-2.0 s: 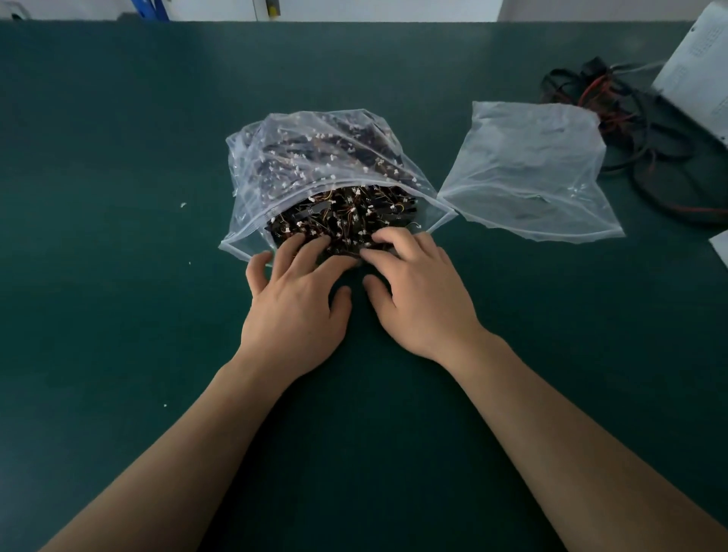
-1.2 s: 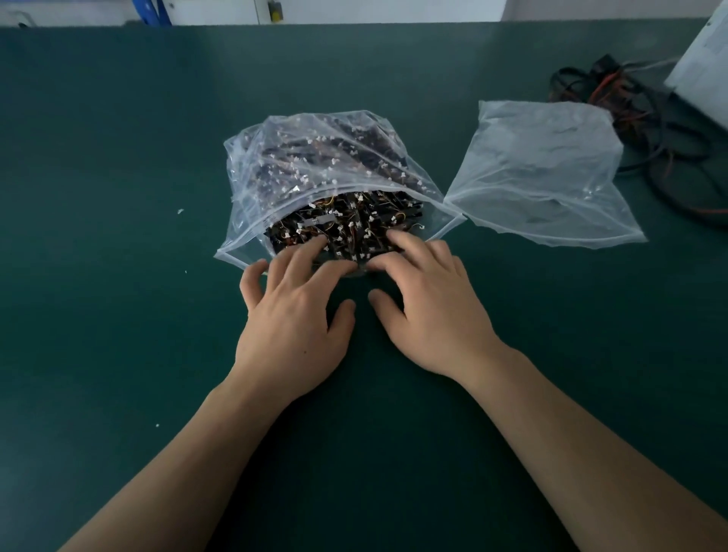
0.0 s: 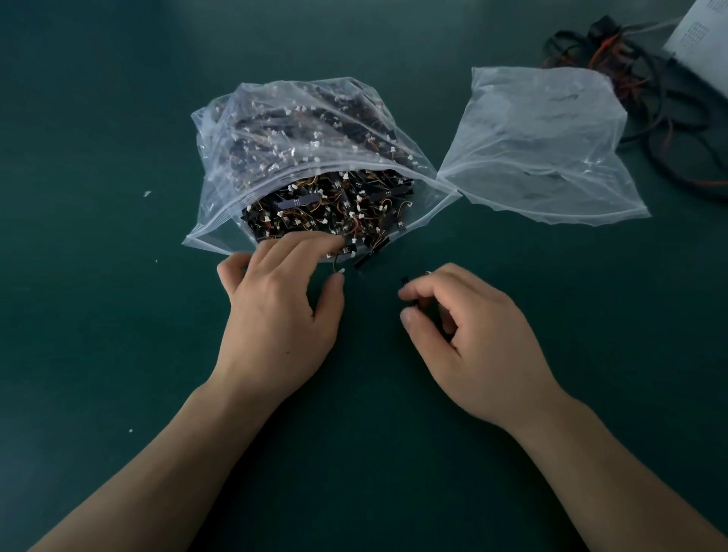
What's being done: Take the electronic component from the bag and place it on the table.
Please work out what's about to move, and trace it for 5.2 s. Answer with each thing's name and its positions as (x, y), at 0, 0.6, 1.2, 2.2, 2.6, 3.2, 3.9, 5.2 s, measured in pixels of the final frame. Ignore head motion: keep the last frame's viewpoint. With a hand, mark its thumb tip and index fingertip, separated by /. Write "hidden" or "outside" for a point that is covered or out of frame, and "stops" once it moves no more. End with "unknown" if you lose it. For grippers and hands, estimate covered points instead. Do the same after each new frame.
small black circuit strip with orange wire: hidden hidden hidden (343, 291) (330, 269) hidden hidden (330, 277)
small black circuit strip with orange wire: hidden hidden hidden (349, 336) (334, 333) stops
small black circuit strip with orange wire: hidden (405, 290) (389, 313) (426, 323) (418, 332) (423, 324) (423, 324) (390, 336)
left hand: (332, 277)/(339, 247) (344, 294)/(353, 282) (361, 298)/(354, 315) (330, 295)/(341, 250) (315, 272)/(345, 248) (353, 312)/(356, 298) (351, 305)/(362, 290) (309, 264)/(329, 258)
right hand: (407, 309)/(404, 298) (416, 299)/(415, 284) (397, 316)/(398, 314) (425, 333)/(420, 326) (432, 327)/(404, 327) (407, 331)/(414, 311) (466, 292)/(440, 281) (405, 329)/(397, 310)

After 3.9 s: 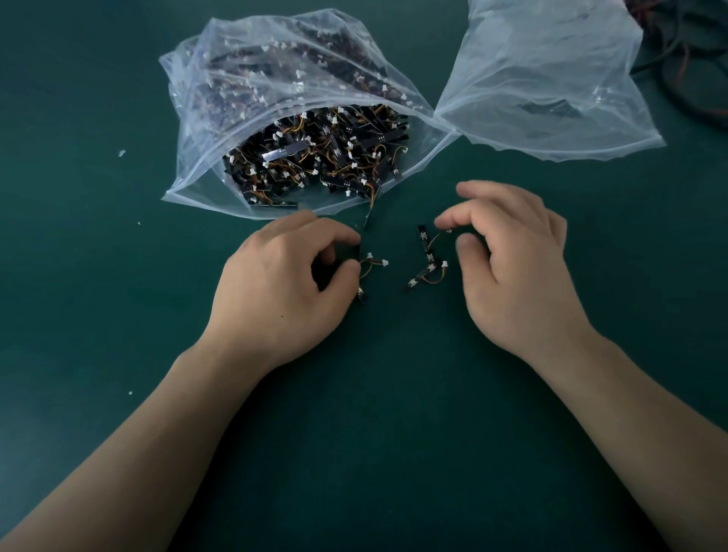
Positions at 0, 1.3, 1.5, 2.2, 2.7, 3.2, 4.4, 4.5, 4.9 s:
small black circuit strip with orange wire: hidden (324, 228) (327, 244) (295, 286) (304, 288) (313, 290) stops
small black circuit strip with orange wire: (331, 279) (331, 279) (331, 279) (352, 284) (337, 300) (349, 285) (337, 277) stops
small black circuit strip with orange wire: (422, 275) (391, 287) hidden hidden hidden (391, 279) stops
left hand: (348, 257)/(359, 242) (301, 215)/(321, 207) (307, 204)/(325, 203) (292, 250)/(300, 245) (307, 265)/(324, 259) (252, 280)/(283, 248) (317, 302)/(310, 267) (320, 303)/(310, 266) (338, 304)/(316, 258)
right hand: (468, 239)/(441, 229) (406, 279)/(397, 260) (360, 332)/(346, 290) (381, 300)/(389, 293) (367, 322)/(365, 308) (379, 300)/(386, 293) (367, 328)/(362, 296) (366, 328)/(365, 295) (368, 316)/(361, 272)

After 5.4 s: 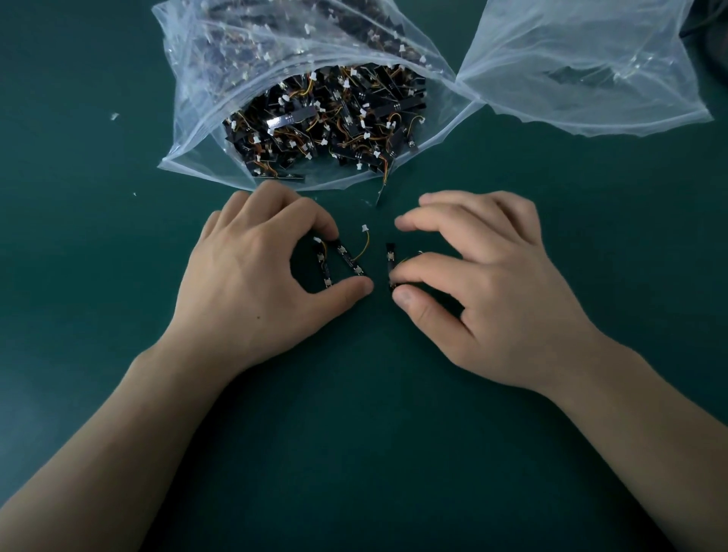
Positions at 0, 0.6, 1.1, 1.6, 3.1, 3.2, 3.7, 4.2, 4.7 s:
small black circuit strip with orange wire: hidden (457, 214) (460, 212) (446, 229) (418, 248) (416, 247) (417, 247) (417, 248) (411, 246)
left hand: (370, 280)/(333, 239) (354, 282)/(342, 237) (356, 283)/(350, 237) (357, 283)/(349, 236) (365, 290)/(354, 238) (366, 289)/(353, 233) (365, 290)/(359, 239) (364, 288)/(353, 232) (372, 277)/(347, 202)
right hand: (403, 277)/(404, 278) (466, 219)/(467, 224) (474, 231)/(463, 202) (471, 234)/(450, 207) (426, 264)/(414, 224) (426, 262)/(415, 216) (428, 262)/(416, 225) (425, 261)/(413, 227) (421, 262)/(428, 225)

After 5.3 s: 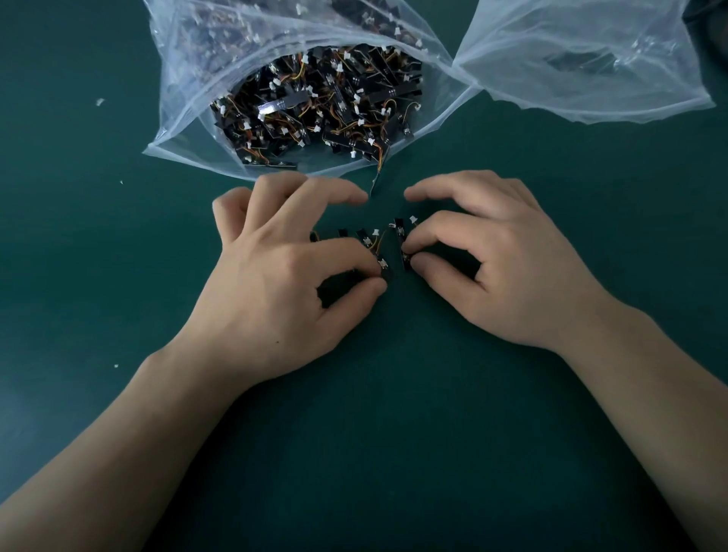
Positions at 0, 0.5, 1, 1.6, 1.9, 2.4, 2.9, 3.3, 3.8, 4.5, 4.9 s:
small black circuit strip with orange wire: (344, 237) (344, 237) (344, 237) (344, 237) (344, 237) (344, 237) (344, 237) (344, 237) (343, 256) stops
left hand: (379, 272)/(373, 270) (377, 271)/(389, 265) (375, 271)/(389, 265) (373, 270)/(386, 267) (373, 272)/(386, 268) (375, 271)/(387, 268) (345, 250)/(347, 203) (355, 280)/(364, 208) (347, 270)/(354, 202) (313, 271)/(347, 203) (312, 271)/(343, 198)
right hand: (418, 256)/(412, 250) (418, 259)/(412, 250) (416, 268)/(413, 260) (419, 267)/(409, 260) (419, 261)/(409, 254) (418, 262)/(410, 254) (425, 247)/(417, 208) (425, 251)/(416, 207) (425, 250)/(417, 206) (440, 191)/(428, 173) (384, 137)/(387, 180)

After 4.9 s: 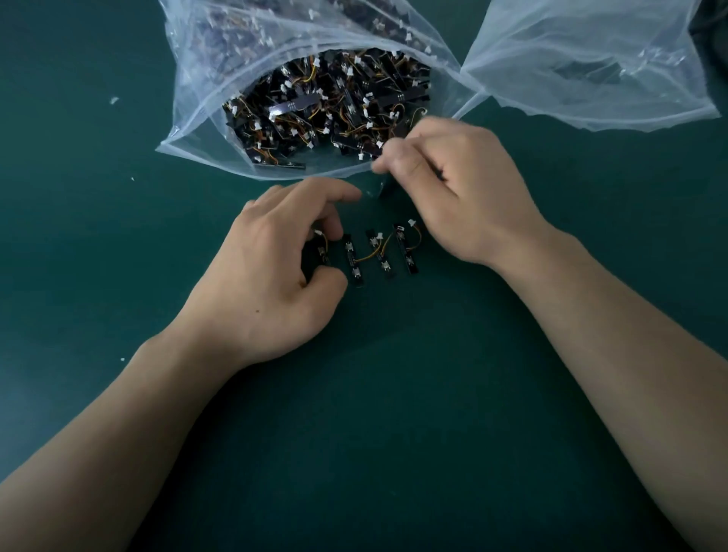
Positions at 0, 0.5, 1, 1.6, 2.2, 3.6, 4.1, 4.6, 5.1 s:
small black circuit strip with orange wire: (383, 186) (384, 174) (388, 181) (386, 147) (351, 208) (439, 240) (425, 239) stops
left hand: (318, 269)/(350, 198) (320, 265)/(352, 187) (326, 250)/(347, 183) (334, 210)/(333, 160) (335, 213)/(336, 183) (375, 282)/(356, 189) (371, 279)/(357, 193) (369, 275)/(358, 194) (369, 275)/(359, 199)
right hand: (393, 139)/(393, 182) (400, 135)/(383, 164) (398, 172)/(375, 165) (424, 137)/(415, 147) (364, 213)/(350, 181) (456, 218)/(450, 226) (448, 224)/(439, 227) (448, 223)/(436, 227) (453, 217)/(441, 221)

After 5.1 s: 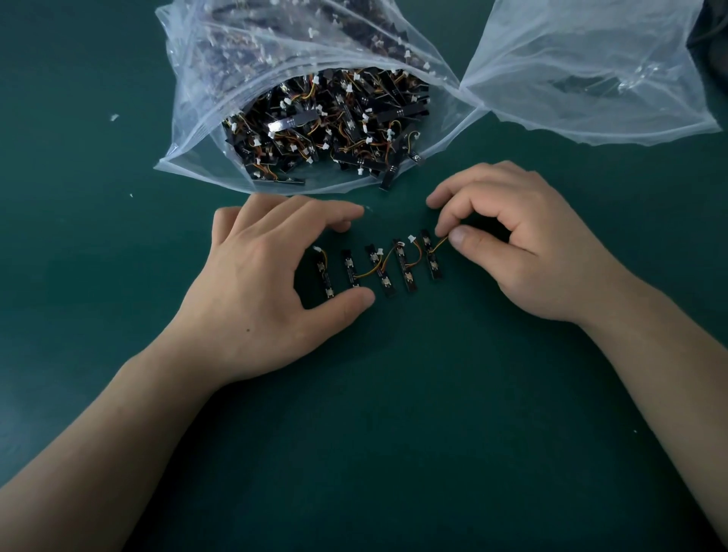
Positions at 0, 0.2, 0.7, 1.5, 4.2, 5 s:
left hand: (369, 293)/(358, 215) (368, 292)/(360, 216) (357, 276)/(357, 212) (301, 160)/(337, 90) (217, 166)/(222, 176) (358, 276)/(381, 262)
right hand: (454, 232)/(442, 237) (452, 235)/(440, 239) (458, 212)/(439, 209) (472, 200)/(447, 208) (468, 203)/(443, 208) (394, 261)/(395, 263)

